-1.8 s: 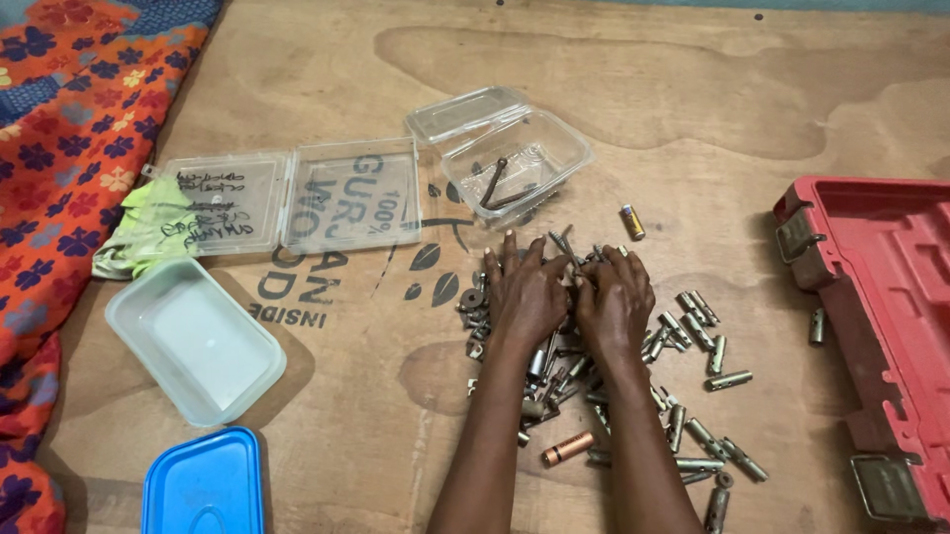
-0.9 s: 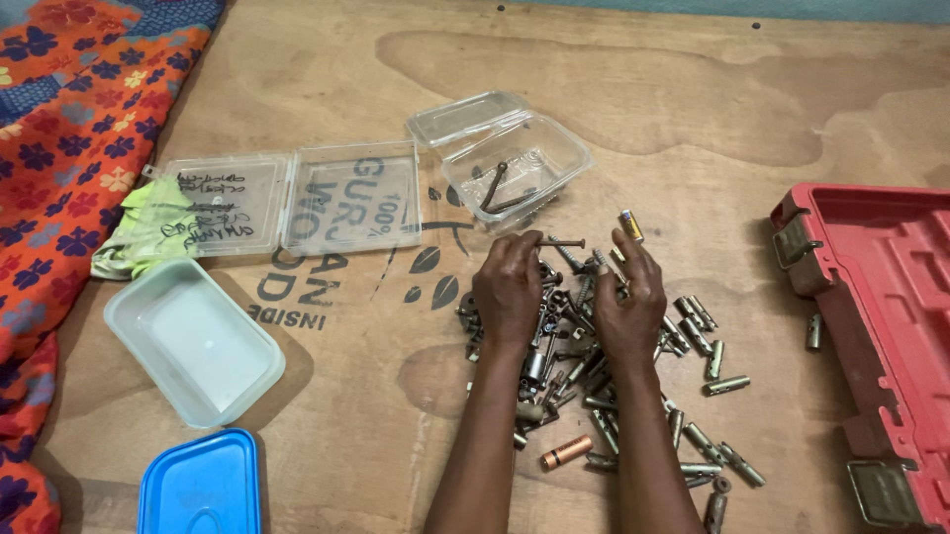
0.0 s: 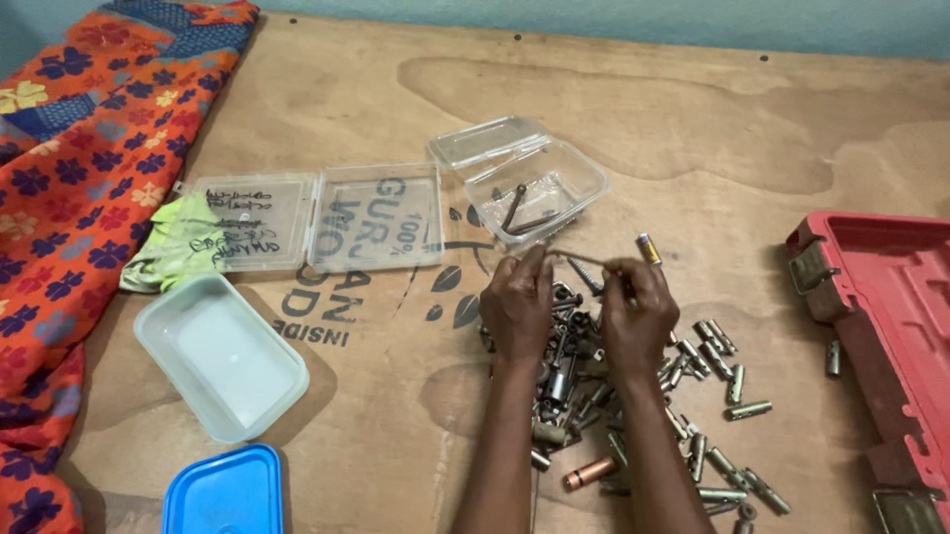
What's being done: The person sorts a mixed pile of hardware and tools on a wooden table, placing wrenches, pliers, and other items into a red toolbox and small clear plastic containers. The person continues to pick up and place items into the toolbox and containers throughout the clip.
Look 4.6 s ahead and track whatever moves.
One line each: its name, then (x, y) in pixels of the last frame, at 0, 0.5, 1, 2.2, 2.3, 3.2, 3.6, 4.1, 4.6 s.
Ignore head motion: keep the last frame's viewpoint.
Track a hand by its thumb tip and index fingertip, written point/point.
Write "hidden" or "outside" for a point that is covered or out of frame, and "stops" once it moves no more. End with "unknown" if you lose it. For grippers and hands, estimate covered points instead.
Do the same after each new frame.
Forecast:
long rusty screw: (576, 257) (541, 194) (535, 200) (525, 205) stops
left hand: (549, 259)/(542, 245) (508, 207)/(512, 214) (501, 216)/(510, 216) (586, 312)/(594, 284) (587, 314)/(598, 284) (596, 313)/(613, 291) (612, 293)/(613, 284) (595, 282)/(595, 271) (571, 269)/(566, 258)
right hand: (612, 272)/(607, 263) (569, 194)/(564, 188) (560, 197)/(554, 195) (624, 318)/(615, 303) (621, 321)/(612, 306) (632, 308)/(626, 295) (628, 299)/(627, 282) (629, 296)/(621, 281) (598, 314)/(592, 286)

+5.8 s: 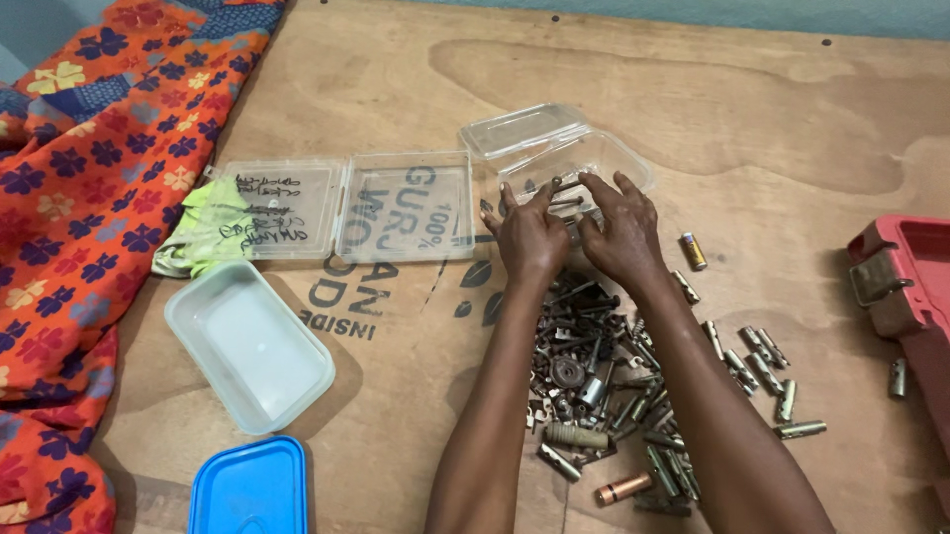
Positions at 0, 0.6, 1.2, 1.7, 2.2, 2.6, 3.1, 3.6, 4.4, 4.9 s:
long silver screw: (648, 280) (648, 280) (648, 280) (648, 280) (648, 280) (647, 280) (641, 274) (651, 255) (582, 185) (578, 210)
left hand: (547, 223)/(551, 188) (578, 245)/(579, 202) (600, 284)/(605, 251) (615, 282)/(599, 244) (625, 277)/(597, 236) (622, 281)/(598, 245) (609, 284)/(598, 249) (618, 261)/(615, 234) (580, 235)/(552, 184) (578, 252)/(551, 199)
right hand: (584, 218)/(584, 173) (653, 229)/(656, 194) (654, 316)/(652, 298) (644, 313)/(648, 290) (644, 315)/(649, 290) (642, 316)/(648, 288) (644, 312)/(656, 288) (661, 303)/(678, 276) (611, 207)/(618, 185) (602, 206)/(599, 192)

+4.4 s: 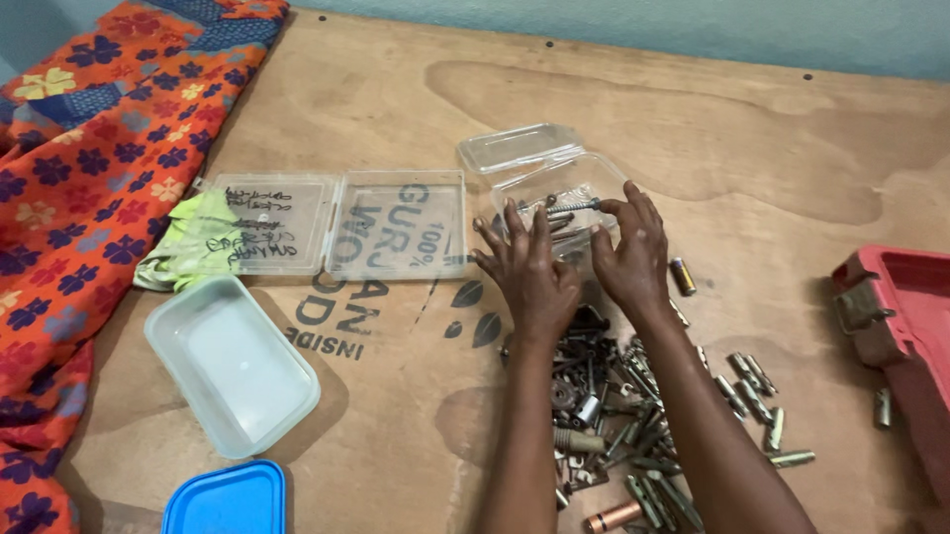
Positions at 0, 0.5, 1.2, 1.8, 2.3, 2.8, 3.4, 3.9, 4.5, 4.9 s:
long silver screw: (572, 208) (566, 232) hidden hidden hidden hidden hidden hidden hidden hidden
thick brown bolt: hidden hidden hidden hidden (651, 355) (660, 347) (650, 321) (619, 292) (573, 209) (558, 225)
left hand: (569, 257)/(541, 206) (567, 274)/(540, 220) (586, 273)/(587, 234) (634, 361)/(649, 319) (630, 356)/(630, 335) (643, 351)/(638, 336) (623, 325)/(623, 306) (593, 301)/(591, 278) (553, 258)/(551, 213) (554, 262)/(550, 214)
right hand: (599, 230)/(606, 209) (590, 229)/(588, 215) (671, 291)/(667, 273) (678, 377)/(685, 354) (673, 378)/(672, 358) (677, 367)/(678, 348) (659, 361)/(682, 327) (620, 336)/(646, 296) (579, 247)/(603, 201) (578, 245)/(598, 203)

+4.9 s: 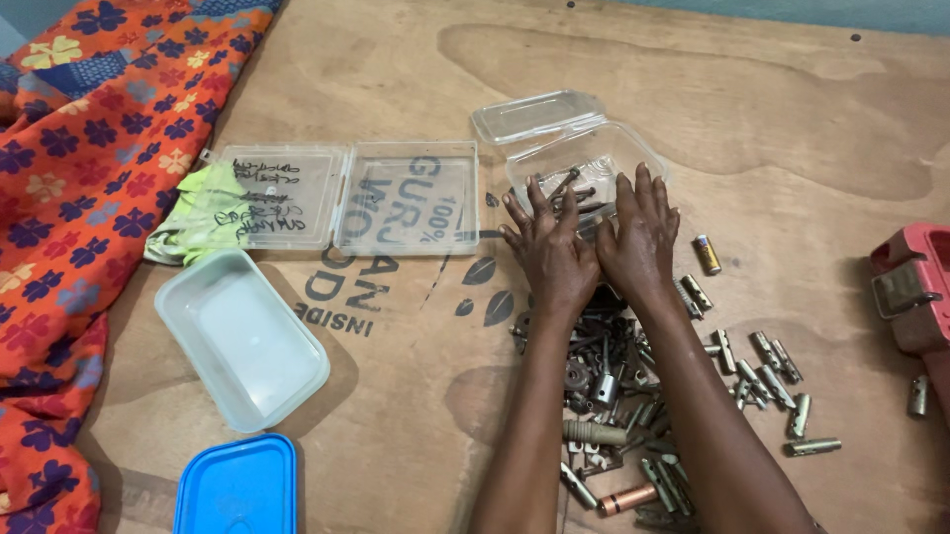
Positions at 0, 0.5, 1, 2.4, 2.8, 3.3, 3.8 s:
silver threaded screw: hidden hidden hidden (658, 357) (658, 357) (678, 328) (669, 303)
left hand: (576, 240)/(573, 189) (592, 254)/(600, 198) (626, 313)/(644, 268) (636, 352)/(640, 335) (636, 349)/(643, 323) (667, 327)/(663, 323) (631, 307)/(639, 288)
right hand: (602, 222)/(624, 178) (658, 266)/(682, 219) (722, 345)/(732, 312) (700, 354)/(690, 338) (699, 354)/(702, 340) (703, 337)/(701, 326) (679, 350)/(676, 323)

